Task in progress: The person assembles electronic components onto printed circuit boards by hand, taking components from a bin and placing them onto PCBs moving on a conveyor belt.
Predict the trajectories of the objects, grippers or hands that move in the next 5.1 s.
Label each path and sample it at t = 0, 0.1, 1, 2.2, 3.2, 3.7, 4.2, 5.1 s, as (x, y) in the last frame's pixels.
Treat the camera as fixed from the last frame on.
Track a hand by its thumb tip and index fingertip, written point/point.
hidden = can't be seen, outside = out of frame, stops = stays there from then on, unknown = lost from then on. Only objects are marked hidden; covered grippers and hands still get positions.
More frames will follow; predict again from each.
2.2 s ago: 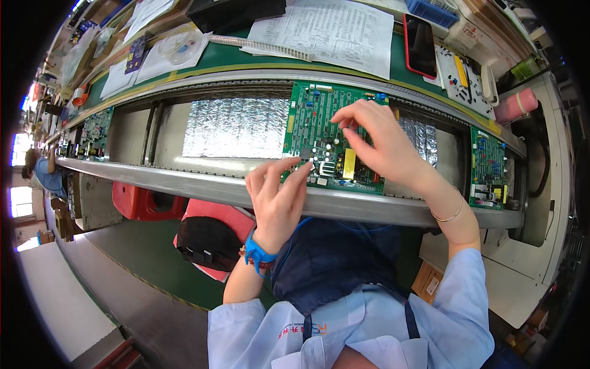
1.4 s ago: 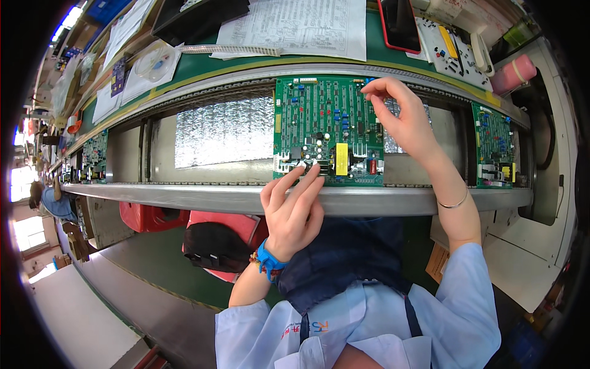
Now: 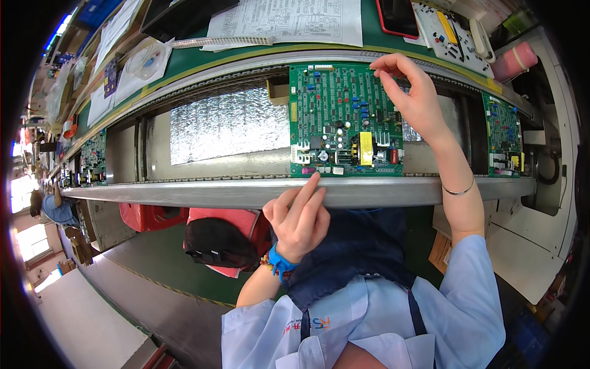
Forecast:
green circuit board with yellow transformer: (504, 136) (504, 136) (504, 136) (504, 136) (504, 136) (504, 136) (509, 146) (512, 145)
left hand: (312, 203)/(320, 191) (318, 200)/(325, 185) (308, 186)/(313, 161) (356, 162)/(370, 132) (370, 186)/(391, 171) (413, 205)/(422, 189) (429, 202)/(435, 188) (428, 219)/(445, 207)

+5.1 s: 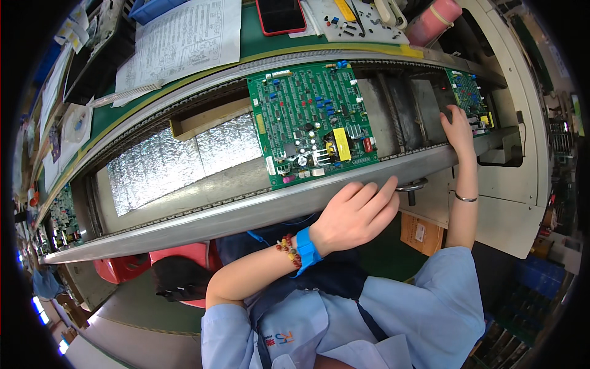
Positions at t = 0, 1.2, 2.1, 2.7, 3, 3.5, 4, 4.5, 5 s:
green circuit board with yellow transformer: (313, 123) (332, 124) (270, 138) (315, 112) stops
left hand: (377, 210)/(394, 194) (367, 214)/(375, 208) (374, 211)/(378, 206) (372, 208)/(377, 201) (373, 207)/(378, 200) (374, 205)/(378, 198) (373, 203)/(378, 195) (374, 199)/(378, 192) (374, 197)/(378, 190)
right hand: (442, 114)/(449, 106) (397, 126)/(390, 127) (338, 131)/(333, 130) (294, 95)/(275, 88) (296, 100)/(276, 92) (300, 101)/(279, 93) (302, 98)/(280, 87) (285, 105)/(265, 79) (288, 102)/(269, 75)

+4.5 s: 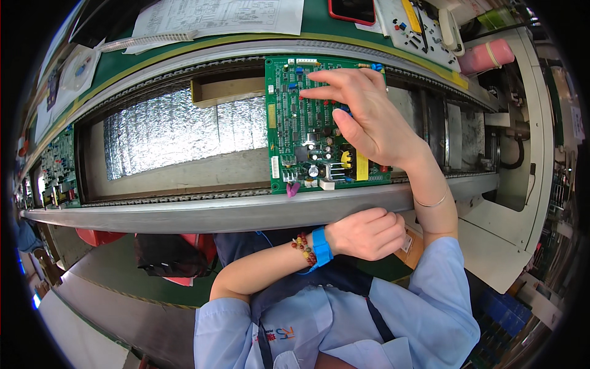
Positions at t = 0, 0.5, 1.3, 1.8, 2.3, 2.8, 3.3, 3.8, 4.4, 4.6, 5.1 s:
left hand: (390, 232)/(396, 226) (390, 229)/(397, 224) (388, 226)/(394, 222) (386, 224)/(392, 222) (385, 227)/(393, 223) (385, 228)/(392, 224) (386, 229)/(392, 225) (382, 235)/(392, 230) (102, 190)/(95, 182) (69, 205)/(66, 200) (80, 191)/(74, 181)
right hand: (332, 115)/(316, 77) (335, 112)/(321, 75) (400, 68)/(391, 35) (414, 56)/(411, 37) (421, 62)/(416, 48) (418, 65)/(410, 53) (414, 74)/(415, 64) (362, 119)/(356, 94) (348, 150)/(344, 127) (369, 142)/(368, 119) (416, 132)/(419, 115)

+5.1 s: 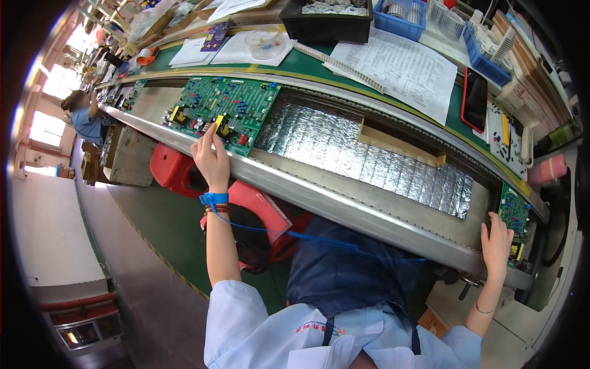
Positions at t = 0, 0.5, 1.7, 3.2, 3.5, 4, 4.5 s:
green circuit board with yellow transformer: (242, 114) (280, 124) (398, 166) (417, 176) stops
left hand: (216, 136)/(213, 124) (260, 153)/(256, 135) (370, 220)/(380, 201) (361, 223)/(371, 215) (364, 223)/(375, 216) (379, 230)/(390, 218) (391, 237)/(403, 226)
right hand: (486, 226)/(492, 213) (493, 225)/(500, 216) (437, 214)/(435, 191) (420, 196)/(422, 188) (471, 210)/(473, 204) (495, 232)/(498, 227) (500, 238)/(506, 236)

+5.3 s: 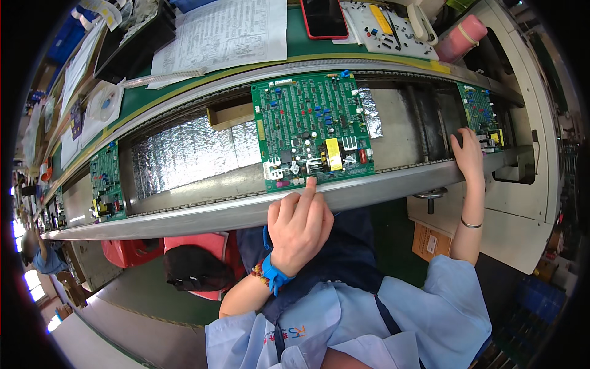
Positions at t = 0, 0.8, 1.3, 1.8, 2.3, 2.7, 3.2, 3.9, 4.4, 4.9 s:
green circuit board with yellow transformer: (312, 130) (312, 130) (312, 130) (312, 130) (300, 132) (261, 139) (257, 141) (318, 136) stops
left hand: (317, 205)/(319, 193) (265, 207)/(267, 194) (267, 193)/(268, 165) (267, 190)/(270, 153) (282, 219)/(293, 205) (295, 214)/(302, 200) (310, 205)/(310, 184) (274, 203)/(278, 187) (264, 203)/(270, 190) (258, 205)/(265, 194)
right hand: (453, 136)/(461, 130) (473, 127)/(482, 125) (470, 119)/(475, 116) (401, 131)/(393, 127) (364, 138)/(356, 136) (310, 149)/(330, 149) (300, 155)/(320, 149) (319, 148)/(299, 147) (324, 127)/(309, 124) (330, 125)/(324, 115)

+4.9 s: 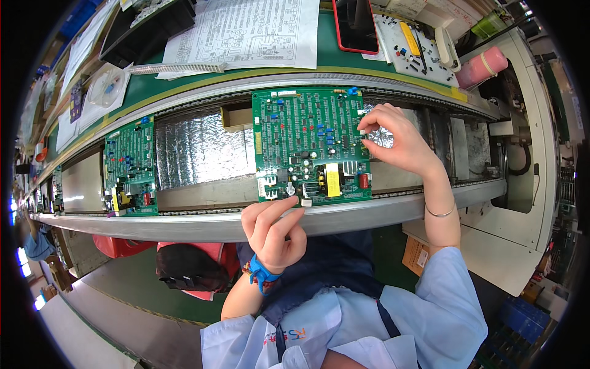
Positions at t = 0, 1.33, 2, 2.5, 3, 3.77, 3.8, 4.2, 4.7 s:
left hand: (287, 219)/(300, 210) (285, 219)/(297, 211) (286, 220)/(299, 210) (286, 220)/(299, 210) (285, 220)/(298, 210) (271, 216)/(284, 206) (270, 216)/(283, 206) (267, 215)/(280, 207) (272, 217)/(285, 207)
right hand: (369, 140)/(366, 130) (375, 137)/(361, 134) (370, 141)/(350, 130) (374, 141)/(355, 132) (359, 128)/(357, 123) (354, 125)/(355, 123) (355, 125)/(355, 124) (356, 127)/(359, 124) (351, 125)/(355, 122)

